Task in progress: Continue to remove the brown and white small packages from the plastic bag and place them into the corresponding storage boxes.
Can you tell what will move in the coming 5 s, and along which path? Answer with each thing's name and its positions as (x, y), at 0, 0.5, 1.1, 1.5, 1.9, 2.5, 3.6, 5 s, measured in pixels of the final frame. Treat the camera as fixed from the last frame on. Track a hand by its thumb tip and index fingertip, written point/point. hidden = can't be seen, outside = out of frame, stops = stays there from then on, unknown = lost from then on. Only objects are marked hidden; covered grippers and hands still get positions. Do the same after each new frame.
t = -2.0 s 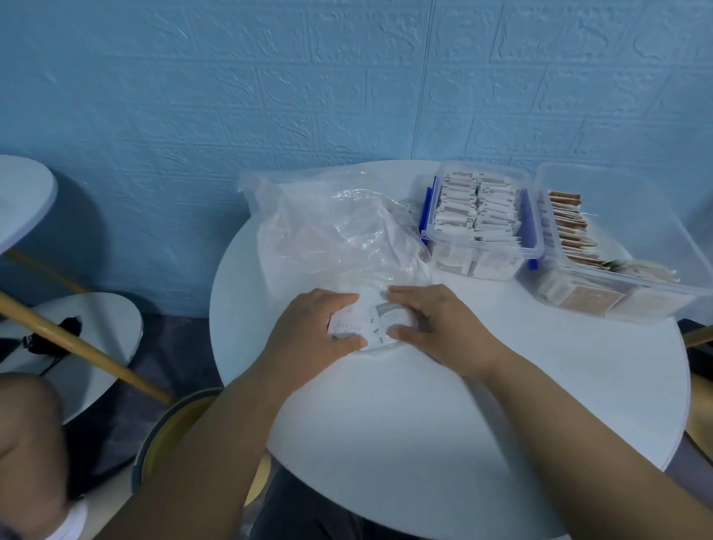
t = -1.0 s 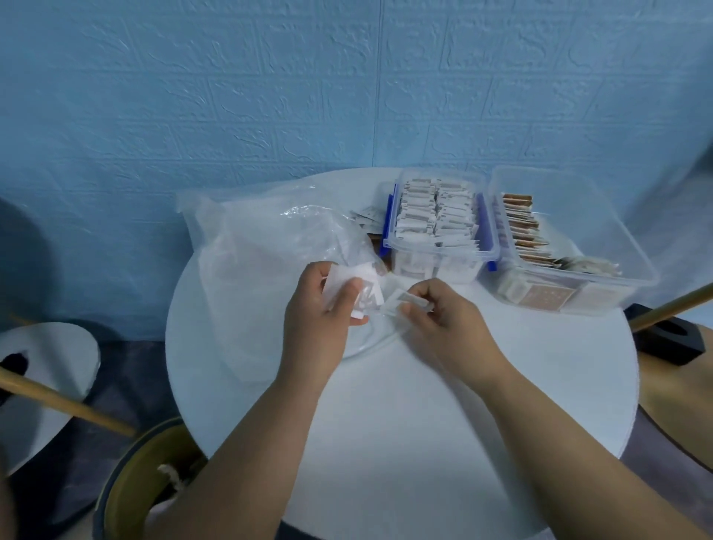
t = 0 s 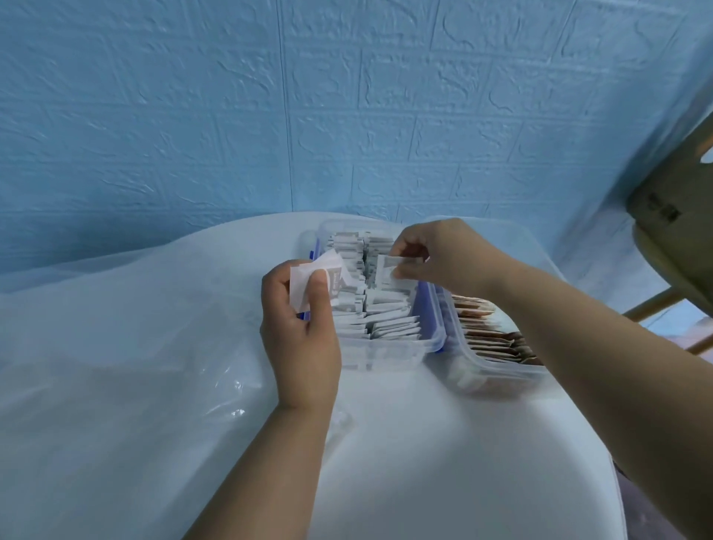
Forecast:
small white packet: (397, 273) (391, 288) (385, 300) hidden hidden hidden hidden hidden
small white packet: (331, 268) (336, 266) (339, 266) (350, 264) (393, 281) (383, 302) (386, 318) hidden
small white packet: (312, 283) (317, 283) (318, 283) (327, 282) (328, 279) (329, 282) (329, 282) (381, 309)
left hand: (314, 271)/(307, 267) (321, 271)/(315, 267) (326, 271)/(320, 267) (342, 271)/(341, 259) (330, 268)/(326, 271) (332, 269)/(329, 271) (332, 269)/(328, 270) (330, 277)/(321, 258)
right hand: (392, 271)/(392, 260) (388, 276)/(379, 276) (391, 288)/(382, 290) (360, 284)/(339, 261) (395, 279)/(393, 270) (375, 296)/(352, 300) (388, 312)/(378, 313) (390, 301)/(382, 301)

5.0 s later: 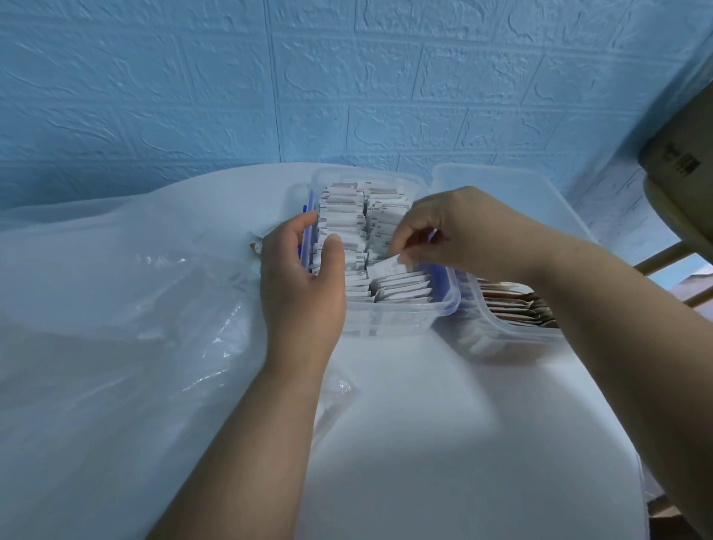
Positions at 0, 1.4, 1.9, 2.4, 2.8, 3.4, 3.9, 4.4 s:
clear plastic bag: (128, 347) (128, 347) (94, 373) (10, 298) outside outside outside outside
pile of brown and white packets: hidden hidden (283, 291) (283, 291) (291, 306) (282, 398) (224, 461) outside
left hand: (329, 232)/(318, 210) (330, 228)/(321, 205) (295, 467)/(253, 394) (232, 323)/(218, 286) (286, 247)/(289, 224) (275, 366)/(291, 334) (136, 405)/(154, 358) (159, 426)/(154, 372)
right hand: (398, 259)/(389, 258) (395, 267)/(395, 271) (358, 325)/(337, 299) (362, 313)/(347, 289) (365, 317)/(350, 288) (367, 318)/(351, 286) (202, 500)/(215, 397) (155, 420)/(151, 339)

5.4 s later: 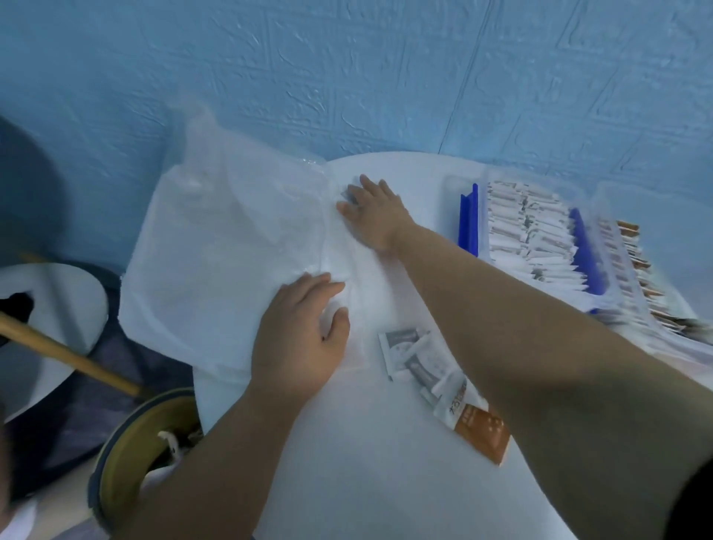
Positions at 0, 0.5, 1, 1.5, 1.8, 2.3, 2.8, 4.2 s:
clear plastic bag: (232, 245) (240, 244) (275, 246) (329, 201) stops
pile of brown and white packets: (457, 401) (457, 401) (485, 421) (518, 460) (515, 441) (514, 442) (509, 440) (516, 408)
small white packet: (386, 268) (401, 313) (417, 351) (457, 363) (456, 387) (456, 387) (456, 387) (406, 399)
small white packet: hidden hidden hidden (412, 366) (413, 374) (415, 388) (420, 358) (383, 373)
small white packet: hidden hidden (472, 428) (495, 455) (505, 501) (505, 501) (505, 501) (454, 509)
left hand: (342, 305)/(340, 285) (345, 306)/(346, 291) (388, 395)/(355, 313) (427, 284)/(416, 252) (425, 372)/(426, 340) (426, 386)/(416, 346) (403, 321)/(397, 319) (384, 368)/(392, 362)
right hand: (340, 205)/(347, 187) (403, 329)/(393, 311) (433, 411)/(421, 360) (463, 411)/(449, 360) (497, 432)/(489, 374) (515, 405)/(505, 373) (507, 411)/(504, 380) (420, 477)/(428, 408)

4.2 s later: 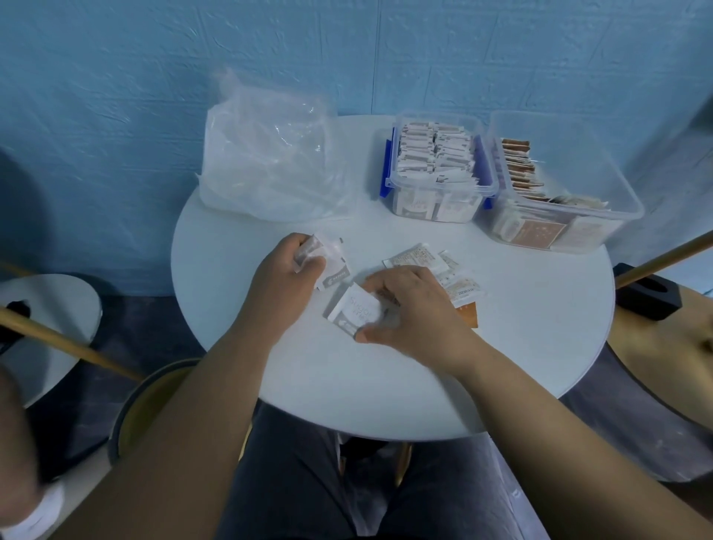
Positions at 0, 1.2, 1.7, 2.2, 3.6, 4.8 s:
small white packet: (333, 271) (445, 117) (429, 118) (430, 119) (430, 125) (444, 117)
small white packet: (313, 253) (423, 116) (408, 125) (410, 124) (409, 127) (409, 121)
small white packet: (355, 310) (485, 105) (460, 132) (456, 141) (455, 144) hidden
left hand: (319, 258)/(325, 253) (425, 118)/(427, 118) (408, 127)/(408, 120) (412, 127)/(413, 122) (412, 130)/(413, 127) (406, 122)/(412, 123)
right hand: (354, 330)/(357, 284) (481, 125)/(487, 114) (459, 143)/(456, 136) (450, 148)/(452, 146) (453, 155)/(451, 153) (444, 123)/(439, 108)

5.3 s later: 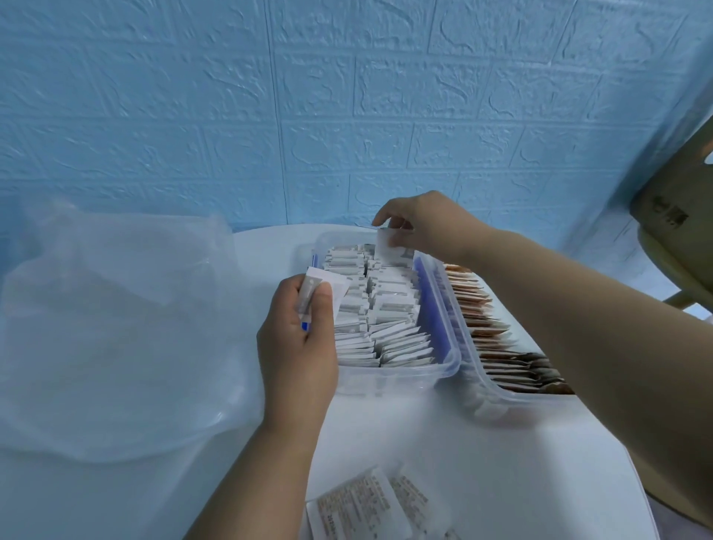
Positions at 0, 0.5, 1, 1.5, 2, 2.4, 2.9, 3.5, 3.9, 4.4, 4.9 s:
small white packet: (394, 246) (389, 249) (392, 246) (391, 254) (388, 243) (384, 241) (384, 246) (387, 255) (386, 258) (390, 264) (389, 263)
right hand: (391, 235)/(375, 223) (386, 243)/(376, 239) (394, 237)/(378, 239) (394, 255)/(379, 249) (392, 243)/(382, 237) (392, 239)/(374, 233) (390, 243)/(371, 239) (388, 251)/(381, 242) (390, 252)/(385, 246) (386, 252)/(384, 250) (379, 252)/(381, 251)

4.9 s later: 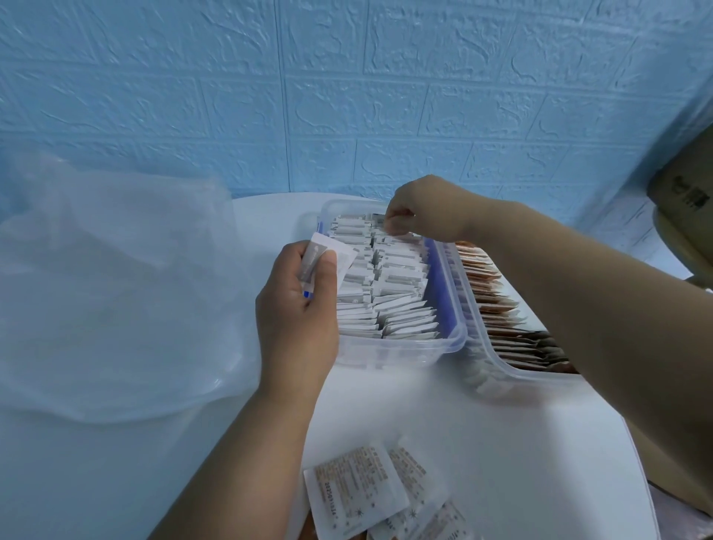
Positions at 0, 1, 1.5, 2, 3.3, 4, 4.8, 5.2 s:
small white packet: (328, 257) (407, 235) (398, 238) (398, 231) (396, 260) (397, 262) hidden hidden
left hand: (325, 251)/(333, 259) (324, 255)/(330, 245) (320, 270)/(334, 249) (314, 273)/(331, 247) (315, 269)/(335, 258) (314, 275)/(345, 262) (329, 307)/(353, 304) (382, 537)/(363, 437)
right hand: (385, 222)/(387, 222) (407, 234)/(408, 228) (399, 238)/(412, 237) (400, 234)/(402, 224) (397, 254)/(390, 249) (394, 249)/(395, 251) (402, 270)/(395, 261) outside/(369, 507)

